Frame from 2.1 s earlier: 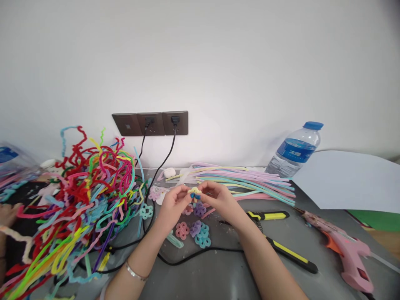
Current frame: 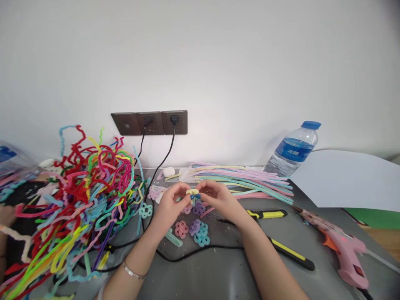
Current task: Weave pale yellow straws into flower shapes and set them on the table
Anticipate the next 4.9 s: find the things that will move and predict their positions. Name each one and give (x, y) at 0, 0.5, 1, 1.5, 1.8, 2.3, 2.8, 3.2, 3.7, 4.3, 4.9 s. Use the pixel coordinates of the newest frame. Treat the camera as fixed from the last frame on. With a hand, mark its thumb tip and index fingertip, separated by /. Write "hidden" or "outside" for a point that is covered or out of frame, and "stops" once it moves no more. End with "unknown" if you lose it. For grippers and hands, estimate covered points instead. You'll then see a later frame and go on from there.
left hand: (194, 196)/(191, 193) (195, 196)/(191, 196) (193, 190)/(186, 190) (198, 198)/(194, 192) (193, 196)/(194, 195) (195, 194)/(195, 195) (195, 191)/(190, 190) (192, 189)/(188, 188) (195, 191)/(194, 189) (190, 187)/(189, 187) (191, 188)/(189, 189)
right hand: (195, 194)/(196, 193) (196, 193)/(198, 198) (198, 189)/(198, 193) (197, 194)/(196, 194) (195, 197)/(196, 195) (196, 195)/(197, 193) (197, 191)/(198, 190) (195, 188)/(195, 187) (198, 186)/(200, 184) (194, 188)/(192, 189) (194, 189)/(192, 189)

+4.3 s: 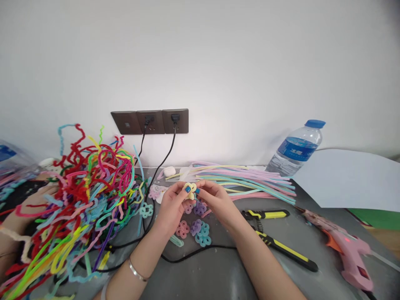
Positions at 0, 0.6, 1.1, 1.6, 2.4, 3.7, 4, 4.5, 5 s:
left hand: (192, 187)/(190, 187) (192, 188)/(190, 189) (193, 189)/(193, 187) (196, 197)/(195, 195) (199, 196)/(197, 194) (195, 190)/(194, 189) (196, 196)/(194, 195) stops
right hand: (195, 188)/(194, 189) (195, 189)/(193, 189) (200, 190)/(201, 192) (197, 189)/(197, 193) (197, 188)/(197, 192) (199, 190)/(196, 192) (198, 190)/(195, 193) stops

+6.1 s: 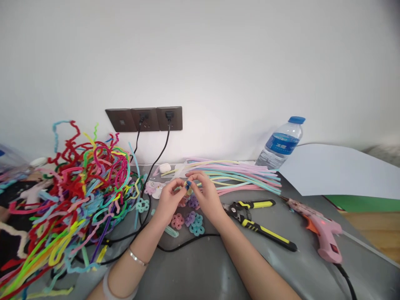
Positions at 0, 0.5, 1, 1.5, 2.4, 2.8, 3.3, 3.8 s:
pale yellow pipe-cleaner flower: (189, 187) (187, 187) (185, 180) (187, 182) (189, 185) (191, 186) (190, 191) (189, 187)
left hand: (190, 187)/(187, 189) (188, 184)/(186, 182) (184, 182)/(184, 179) (185, 184)/(184, 182) (186, 186)/(183, 184) (185, 184)/(178, 178) (183, 187)/(179, 183) (185, 184)/(184, 184)
right hand: (192, 181)/(188, 184) (191, 180)/(188, 183) (187, 184)/(188, 185) (188, 182)/(185, 183) (188, 184)/(187, 185) (190, 183)/(192, 188) (190, 191)/(192, 194) (188, 185)/(190, 187)

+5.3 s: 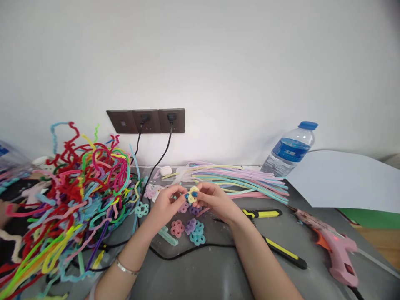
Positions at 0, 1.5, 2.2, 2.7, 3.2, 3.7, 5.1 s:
left hand: (187, 195)/(189, 197) (189, 191)/(187, 192) (192, 200)/(191, 201) (192, 193)/(190, 196) (196, 204)/(195, 205) (189, 191)/(187, 193) (192, 192)/(194, 192)
right hand: (192, 193)/(195, 196) (192, 190)/(190, 188) (196, 200)/(191, 194) (195, 193)/(192, 188) (199, 202)/(195, 197) (193, 190)/(191, 188) (194, 190)/(193, 192)

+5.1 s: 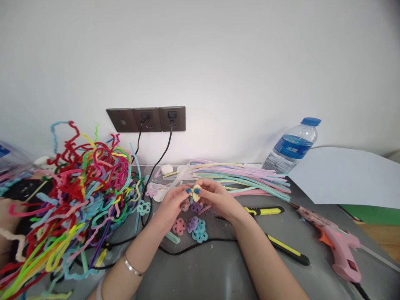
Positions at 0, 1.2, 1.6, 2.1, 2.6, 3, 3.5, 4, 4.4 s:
left hand: (193, 190)/(196, 190) (193, 188)/(193, 188) (190, 187)/(189, 189) (188, 193)/(187, 193) (191, 189)/(189, 189) (190, 190)/(187, 190) (193, 200)/(190, 203) (191, 190)/(187, 194) (191, 191)/(189, 186)

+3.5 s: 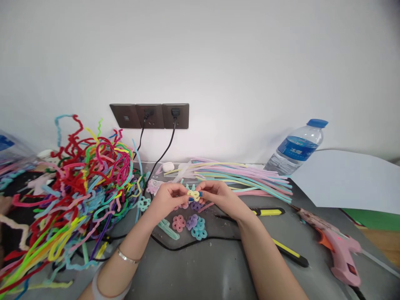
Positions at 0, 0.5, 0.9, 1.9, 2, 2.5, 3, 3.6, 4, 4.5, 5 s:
pale yellow pipe-cleaner flower: (194, 195) (190, 190) (191, 186) (187, 187) (187, 188) (185, 187) (187, 188) (188, 185) (188, 184) (188, 187) (193, 184)
left hand: (193, 198)/(190, 200) (192, 188)/(188, 192) (192, 188)/(190, 184) (190, 187)/(188, 187) (191, 187)/(188, 188) (190, 188)/(187, 190) (188, 189)/(186, 190) (189, 185)/(187, 185) (190, 187)/(187, 186) (191, 189)/(186, 187) (190, 184)/(188, 186)
right hand: (197, 193)/(195, 194) (194, 185)/(193, 185) (194, 187)/(195, 190) (194, 187)/(191, 190) (195, 187)/(191, 191) (194, 187)/(190, 189) (196, 186)/(193, 188) (194, 184)/(195, 186) (194, 184)/(194, 185) (193, 184)/(192, 189) (194, 183)/(193, 182)

